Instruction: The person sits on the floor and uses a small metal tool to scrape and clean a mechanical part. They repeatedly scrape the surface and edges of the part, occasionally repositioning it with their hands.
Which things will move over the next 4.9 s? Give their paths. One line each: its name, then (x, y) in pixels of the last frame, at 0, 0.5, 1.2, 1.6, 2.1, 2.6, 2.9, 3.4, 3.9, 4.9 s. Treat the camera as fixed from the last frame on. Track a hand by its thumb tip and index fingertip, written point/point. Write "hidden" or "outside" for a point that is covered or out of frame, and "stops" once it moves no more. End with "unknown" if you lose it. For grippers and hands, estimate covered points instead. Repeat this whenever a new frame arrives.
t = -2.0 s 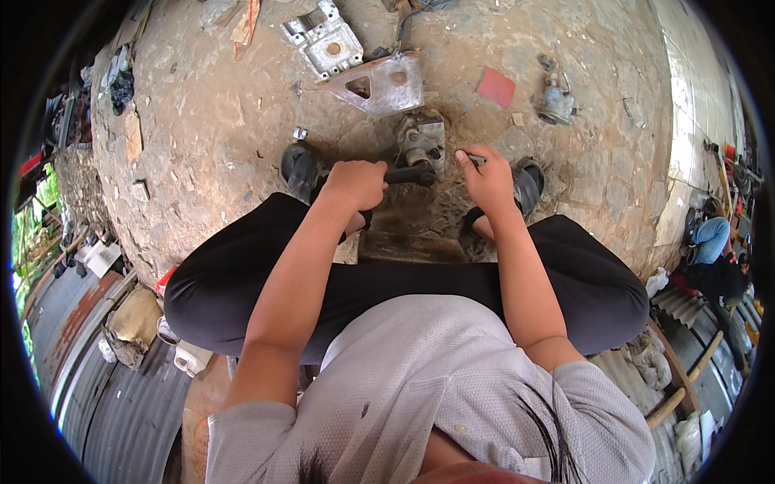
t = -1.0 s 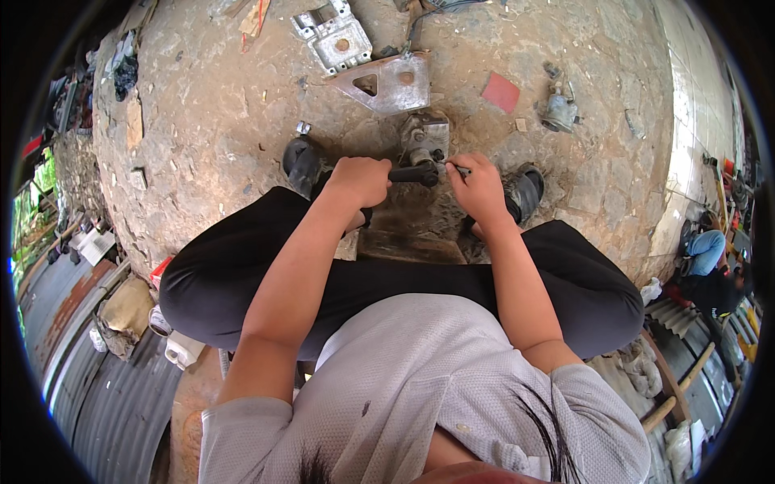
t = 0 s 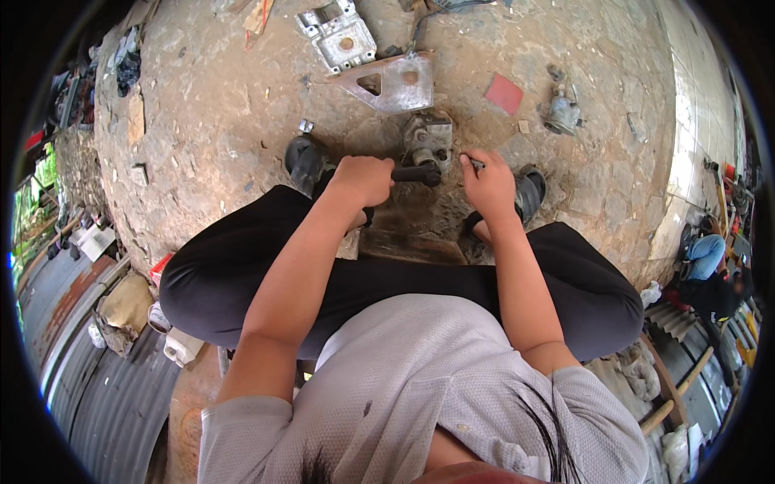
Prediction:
thin metal scraping tool: (473, 162) (461, 169) (464, 168) (469, 167) (461, 171) (464, 168) (465, 168) (471, 164) (453, 170) (457, 156)
right hand: (463, 158)/(464, 156) (455, 166)/(455, 163) (454, 163)/(454, 160) (453, 164)/(451, 161) (452, 168)/(451, 165) (454, 162)/(454, 162) (455, 160)/(455, 157) (454, 158)/(456, 150) (446, 165)/(447, 157) (441, 150)/(444, 147)

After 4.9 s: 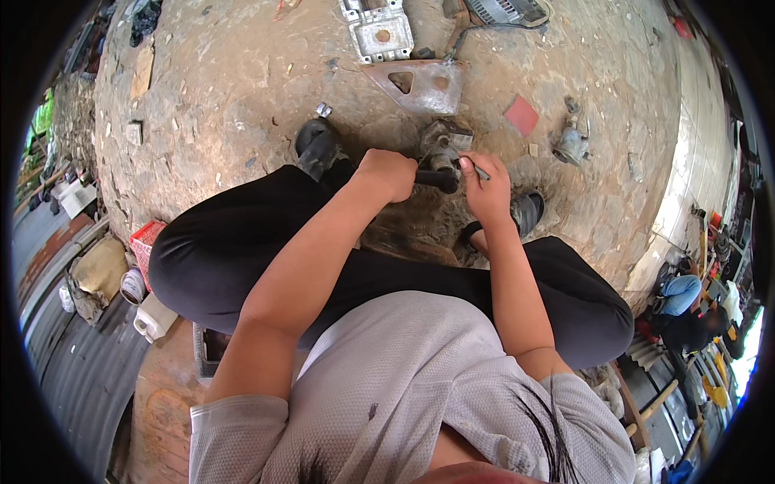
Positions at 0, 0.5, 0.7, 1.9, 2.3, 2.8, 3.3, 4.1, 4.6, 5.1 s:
thin metal scraping tool: (476, 168) (481, 170) (480, 170) (484, 172) (483, 170) (485, 172) (484, 169) (489, 169) (493, 168) (499, 169)
right hand: (462, 160)/(464, 157) (469, 158)/(469, 158) (469, 159)/(469, 160) (472, 158)/(475, 159) (471, 160)/(473, 158) (472, 160)/(475, 159) (476, 158)/(479, 159) (481, 159)/(484, 158) stops

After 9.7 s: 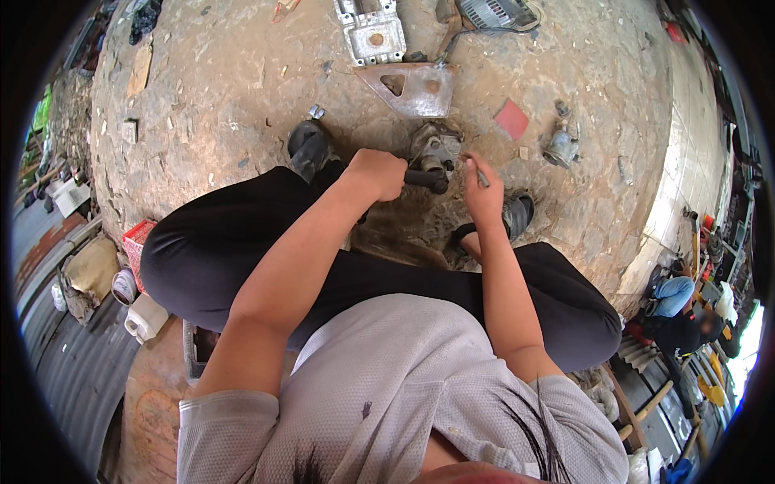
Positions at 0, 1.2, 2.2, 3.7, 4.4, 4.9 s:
thin metal scraping tool: (478, 173) (482, 172) (472, 175) (476, 174) (489, 171) (463, 178)

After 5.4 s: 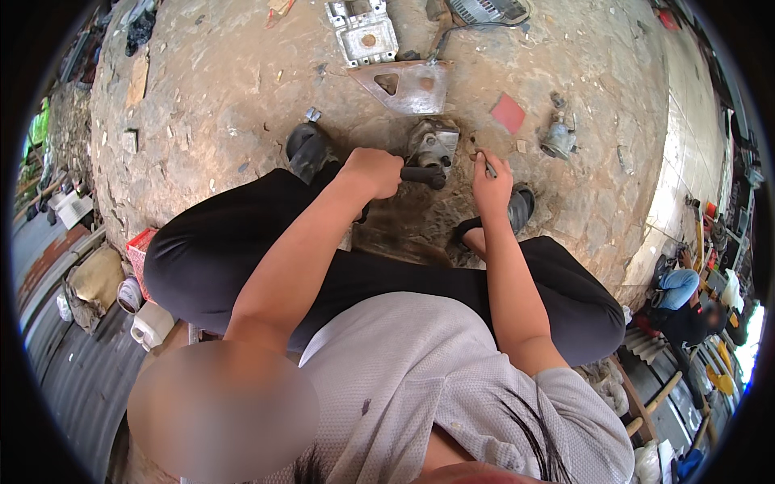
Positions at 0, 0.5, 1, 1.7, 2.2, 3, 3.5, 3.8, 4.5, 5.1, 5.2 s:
thin metal scraping tool: (488, 166) (461, 175) (485, 167) (478, 171) (480, 168) (473, 159) (476, 155) (482, 154) (509, 127) (479, 90) (459, 81)
left hand: (397, 180)/(388, 174) (397, 179)/(388, 175) (395, 181)/(389, 174) (395, 180)/(387, 174) (397, 179)/(388, 174) (398, 181)/(392, 175) (399, 183)/(395, 175) (400, 182)/(397, 174) (410, 161)/(410, 158) (384, 151)/(379, 149) (376, 158)/(372, 155)
right hand: (473, 157)/(472, 152) (456, 163)/(456, 156) (473, 159)/(472, 153) (467, 160)/(466, 152) (467, 159)/(466, 151) (464, 150)/(464, 146) (466, 144)/(462, 143) (464, 145)/(462, 144) (498, 113)/(491, 113) (482, 72)/(472, 86) (459, 65)/(452, 84)

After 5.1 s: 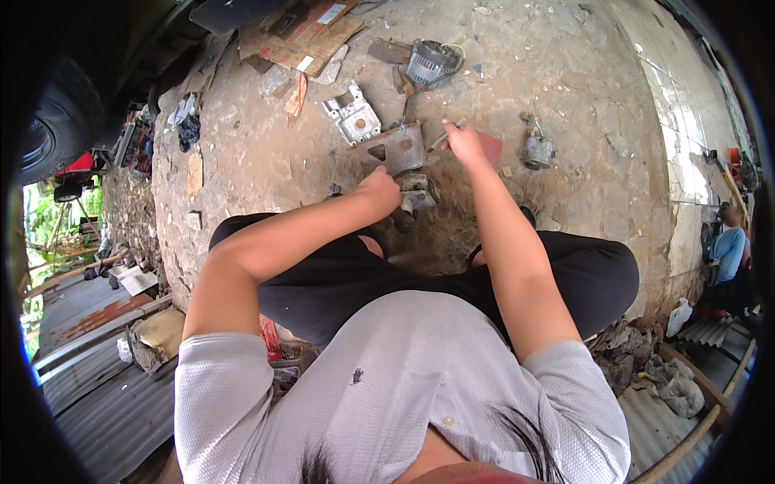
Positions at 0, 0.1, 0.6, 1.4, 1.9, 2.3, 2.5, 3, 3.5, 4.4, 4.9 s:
thin metal scraping tool: (447, 136) (430, 134) (445, 157) (478, 124) (506, 121) (477, 154) (469, 155) (472, 170) (469, 149) (463, 162) (455, 167)
grimy metal engine part with black pipe: (413, 195) (410, 198) (412, 199) (438, 196) (436, 185) (439, 185) (444, 189) (432, 187) (434, 185) (442, 186) (433, 187)
left hand: (382, 203)/(379, 203) (377, 210)/(375, 208) (401, 187)/(388, 177) (433, 157)/(428, 163) (410, 153)/(410, 162) (423, 150)/(421, 158) (434, 158)/(428, 163) (411, 152)/(407, 159) (414, 152)/(410, 157) (422, 148)/(419, 154) (399, 148)/(400, 157)
right hand: (442, 121)/(442, 135) (424, 122)/(427, 139) (440, 147)/(437, 158) (480, 114)/(471, 120) (505, 108)/(493, 116) (469, 151)/(470, 155) (457, 154)/(460, 159) (463, 165)/(465, 172) (458, 152)/(458, 158) (449, 167)/(449, 169) (444, 173)/(443, 174)

